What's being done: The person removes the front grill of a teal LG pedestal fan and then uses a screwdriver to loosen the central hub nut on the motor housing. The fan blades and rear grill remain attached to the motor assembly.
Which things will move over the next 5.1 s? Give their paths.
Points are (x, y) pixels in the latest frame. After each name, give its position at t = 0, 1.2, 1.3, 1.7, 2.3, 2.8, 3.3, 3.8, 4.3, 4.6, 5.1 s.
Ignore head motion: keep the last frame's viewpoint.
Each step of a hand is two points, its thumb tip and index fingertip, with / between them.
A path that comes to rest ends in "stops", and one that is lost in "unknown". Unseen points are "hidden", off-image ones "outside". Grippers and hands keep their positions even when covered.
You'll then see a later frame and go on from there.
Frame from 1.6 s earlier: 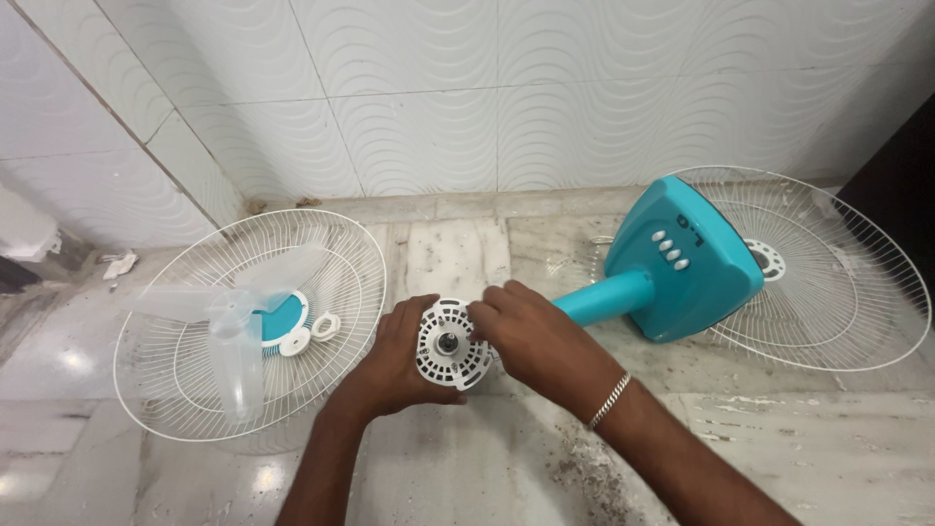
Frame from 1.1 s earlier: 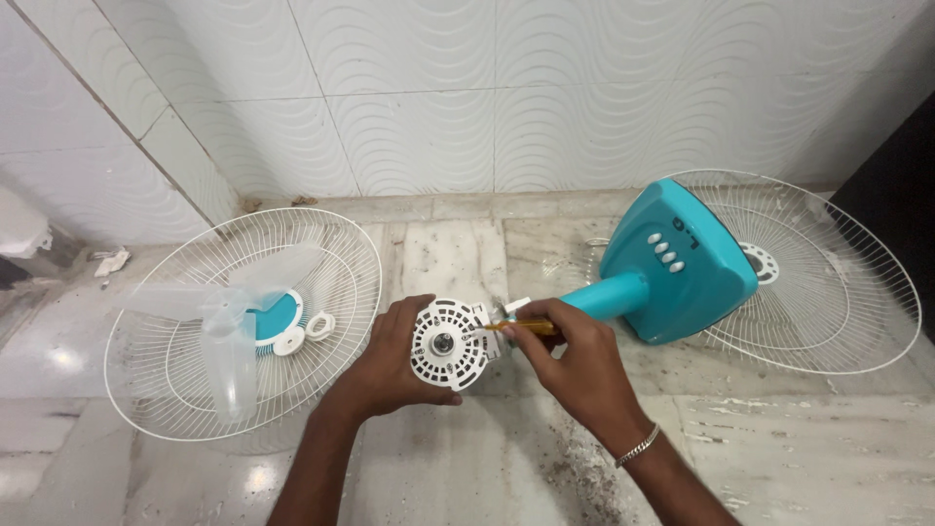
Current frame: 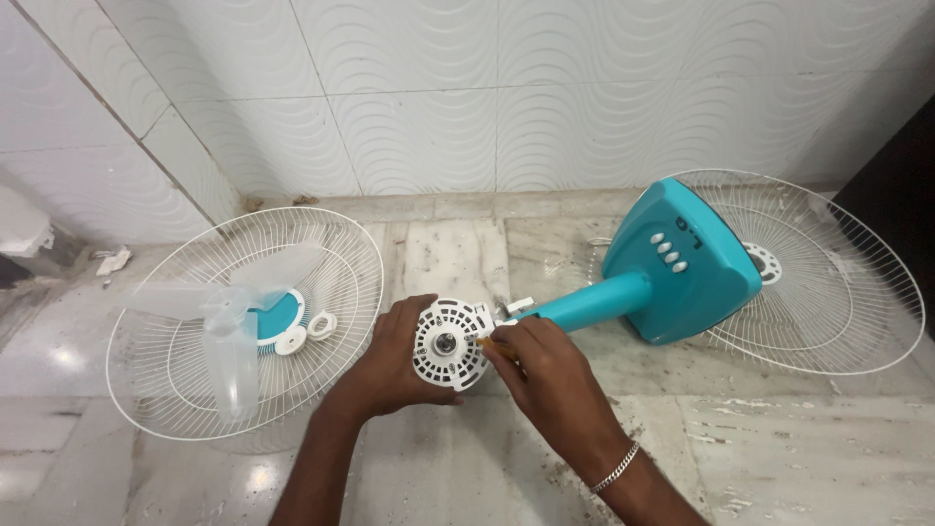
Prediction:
yellow-handled screwdriver: (494, 345) (482, 340) (486, 339) (498, 334) (516, 328) (504, 335) (483, 330) (490, 327) (497, 324) (502, 322) (504, 337)
right hand: (487, 354)/(497, 341) (483, 349)/(493, 345) (479, 343)/(487, 338) (516, 339)/(483, 332) (518, 341)/(523, 321) (505, 346)/(509, 323) (484, 341)/(494, 327) (471, 325)/(495, 329) (497, 334)/(470, 324) (496, 342)/(501, 324) (504, 348)/(506, 327)

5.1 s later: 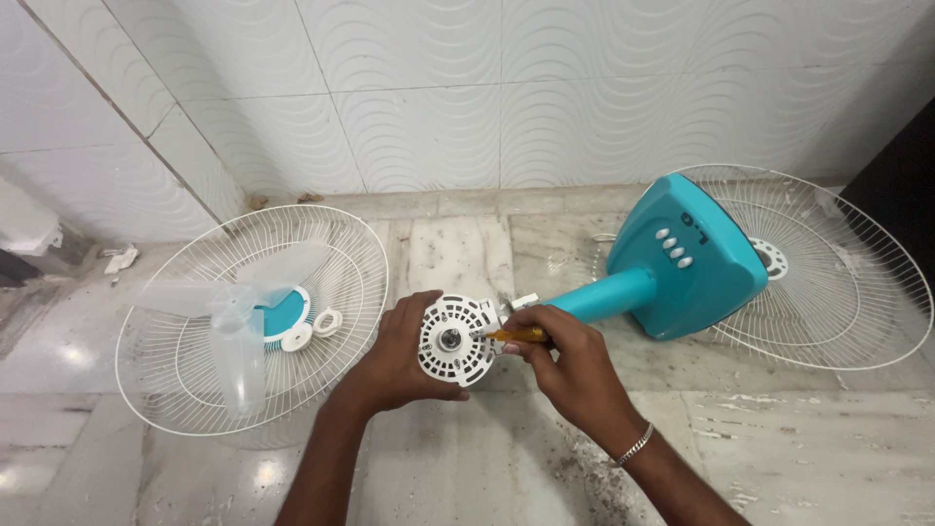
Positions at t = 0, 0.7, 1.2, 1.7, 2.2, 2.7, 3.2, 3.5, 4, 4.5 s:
yellow-handled screwdriver: (511, 335) (502, 320) (513, 322) (523, 325) (510, 321) (509, 322) (494, 321) (492, 322) (499, 325) (507, 328)
right hand: (512, 346)/(514, 324) (479, 326)/(504, 324) (502, 341)/(477, 320) (516, 336)/(526, 313) (504, 330)/(510, 312) (502, 332)/(508, 313) (477, 336)/(490, 324) (469, 328)/(489, 325) (502, 339)/(472, 325) (502, 342)/(510, 318)

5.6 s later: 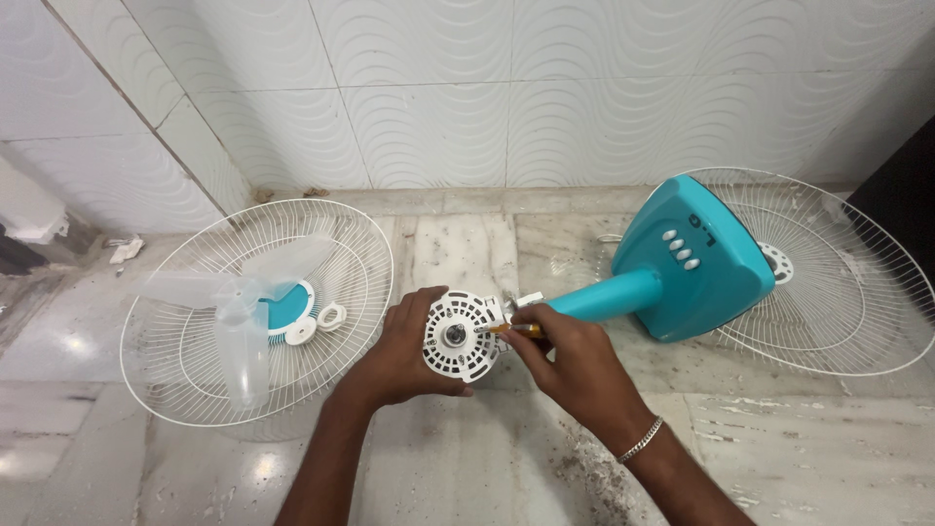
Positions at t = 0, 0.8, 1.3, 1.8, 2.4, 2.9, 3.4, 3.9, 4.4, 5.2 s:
yellow-handled screwdriver: (513, 329) (500, 330) (518, 334) (518, 335) (515, 321) (512, 309) (519, 331) (519, 330) (495, 319) (525, 307)
right hand: (506, 340)/(516, 321) (518, 347)/(504, 326) (515, 347)/(523, 325) (513, 346)/(521, 325) (498, 328)/(479, 319) (516, 331)/(514, 308) (513, 339)/(522, 324) (514, 338)/(521, 324) (484, 332)/(494, 326) (516, 320)/(528, 305)

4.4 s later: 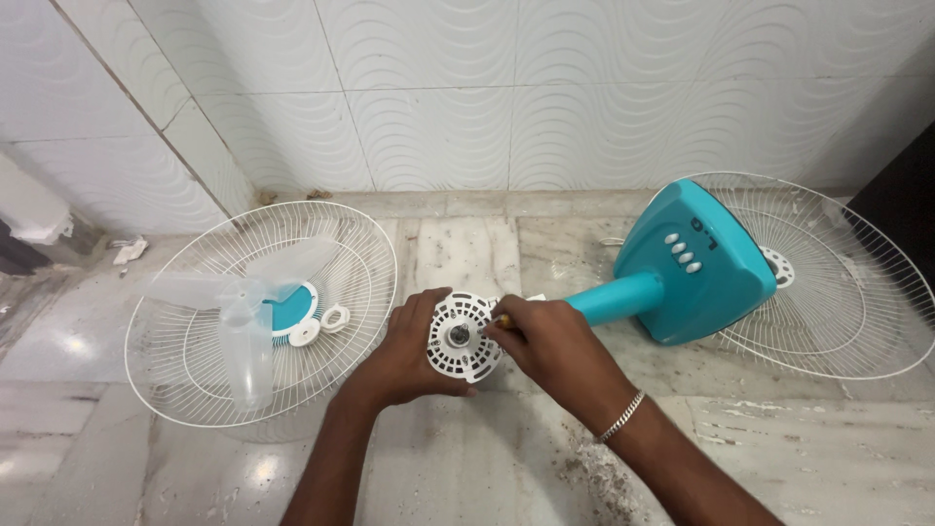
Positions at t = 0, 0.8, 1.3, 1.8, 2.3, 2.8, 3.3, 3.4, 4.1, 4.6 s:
yellow-handled screwdriver: (500, 321) (530, 310) (522, 311) (521, 311) (504, 309) (512, 328) (541, 326) (539, 326) (526, 325) (525, 326)
right hand: (489, 335)/(499, 329) (521, 323)/(533, 308) (523, 312)/(523, 305) (521, 311)/(522, 304) (495, 325)/(501, 316) (508, 341)/(511, 323) (541, 325)/(541, 322) (539, 323)/(537, 321) (519, 325)/(523, 318) (518, 327)/(521, 319)

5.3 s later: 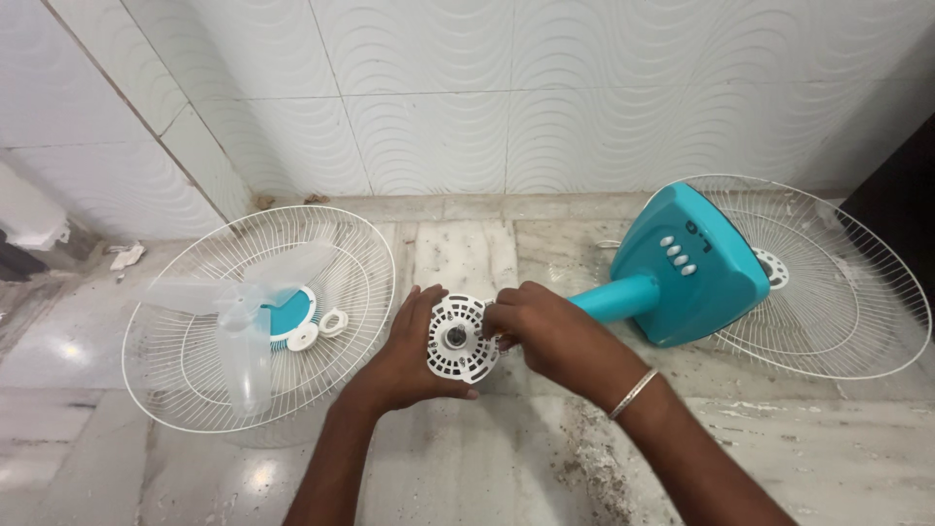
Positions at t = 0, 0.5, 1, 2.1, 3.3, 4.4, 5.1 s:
yellow-handled screwdriver: (498, 338) (518, 323) (522, 326) (505, 336) (513, 325) (530, 323) (523, 330)
right hand: (511, 339)/(488, 334) (510, 325)/(515, 317) (515, 325)/(519, 324) (511, 346)/(492, 329) (497, 328)/(515, 330) (522, 333)/(525, 316) (509, 330)/(514, 324)

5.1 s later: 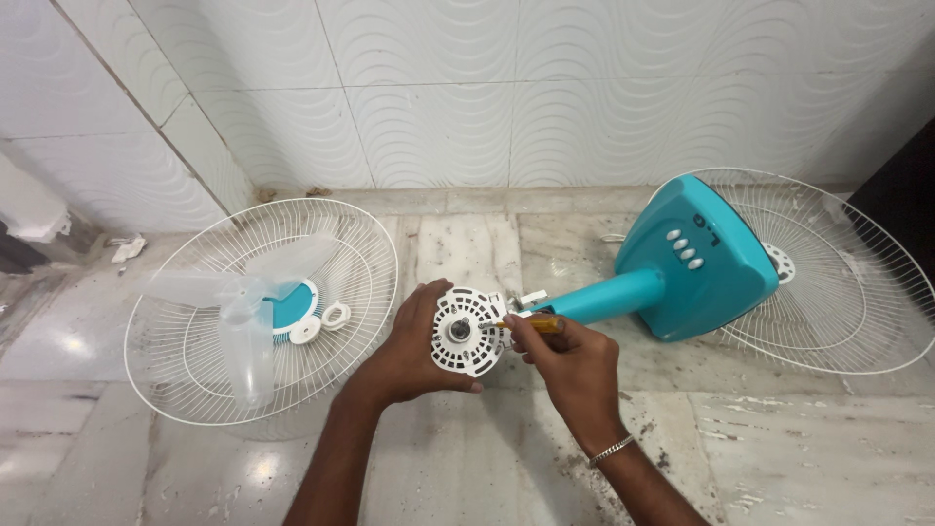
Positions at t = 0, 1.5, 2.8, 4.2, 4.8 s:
yellow-handled screwdriver: (526, 324) (526, 308) (506, 306) (534, 338) (510, 332)
right hand: (512, 325)/(517, 318) (509, 312)/(527, 306) (485, 318)/(506, 314) (521, 336)/(535, 330) (490, 327)/(519, 332)

